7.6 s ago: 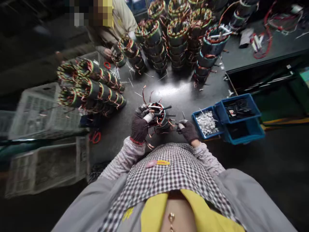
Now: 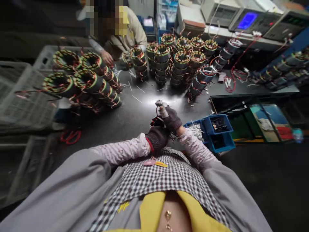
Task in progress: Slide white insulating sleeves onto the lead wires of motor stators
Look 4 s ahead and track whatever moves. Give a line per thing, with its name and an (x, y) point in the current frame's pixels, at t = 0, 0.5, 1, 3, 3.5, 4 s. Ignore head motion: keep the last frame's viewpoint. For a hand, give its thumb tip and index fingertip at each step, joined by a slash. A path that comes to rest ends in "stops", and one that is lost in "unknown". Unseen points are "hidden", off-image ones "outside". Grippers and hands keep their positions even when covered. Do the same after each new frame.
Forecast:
wound motor stator with lead wires: (160, 121) (146, 116) (134, 129) hidden (130, 130) (130, 130)
wound motor stator with lead wires: hidden (161, 128) (160, 128) (141, 115) (140, 118) (140, 118)
right hand: (154, 109)/(151, 107) (184, 123)/(179, 124) (168, 125)/(166, 123) (198, 135)/(198, 130) (167, 129)/(167, 129) (163, 122)/(164, 124)

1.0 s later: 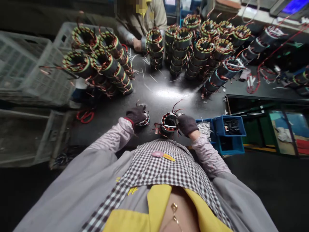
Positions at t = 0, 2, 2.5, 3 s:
wound motor stator with lead wires: (169, 122) (151, 106) (150, 109) (150, 109)
wound motor stator with lead wires: (167, 131) (167, 131) (169, 123) (170, 122)
left hand: (150, 115)/(150, 109) (158, 110)/(156, 109) (165, 133)/(168, 128) (167, 132)/(169, 130)
right hand: (177, 120)/(175, 118) (206, 135)/(206, 130) (175, 124)/(175, 123) (172, 116)/(172, 118)

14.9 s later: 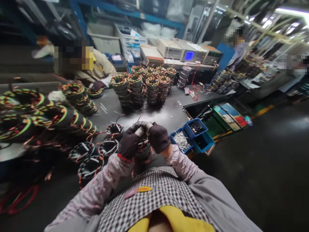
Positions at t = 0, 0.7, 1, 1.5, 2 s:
left hand: (149, 126)/(146, 127) (149, 130)/(143, 131) (145, 134)/(138, 133) (146, 135)/(141, 135) (150, 140)/(147, 134)
right hand: (143, 131)/(137, 127) (161, 139)/(161, 138) (160, 145)/(157, 144) (156, 144)/(154, 143) unknown

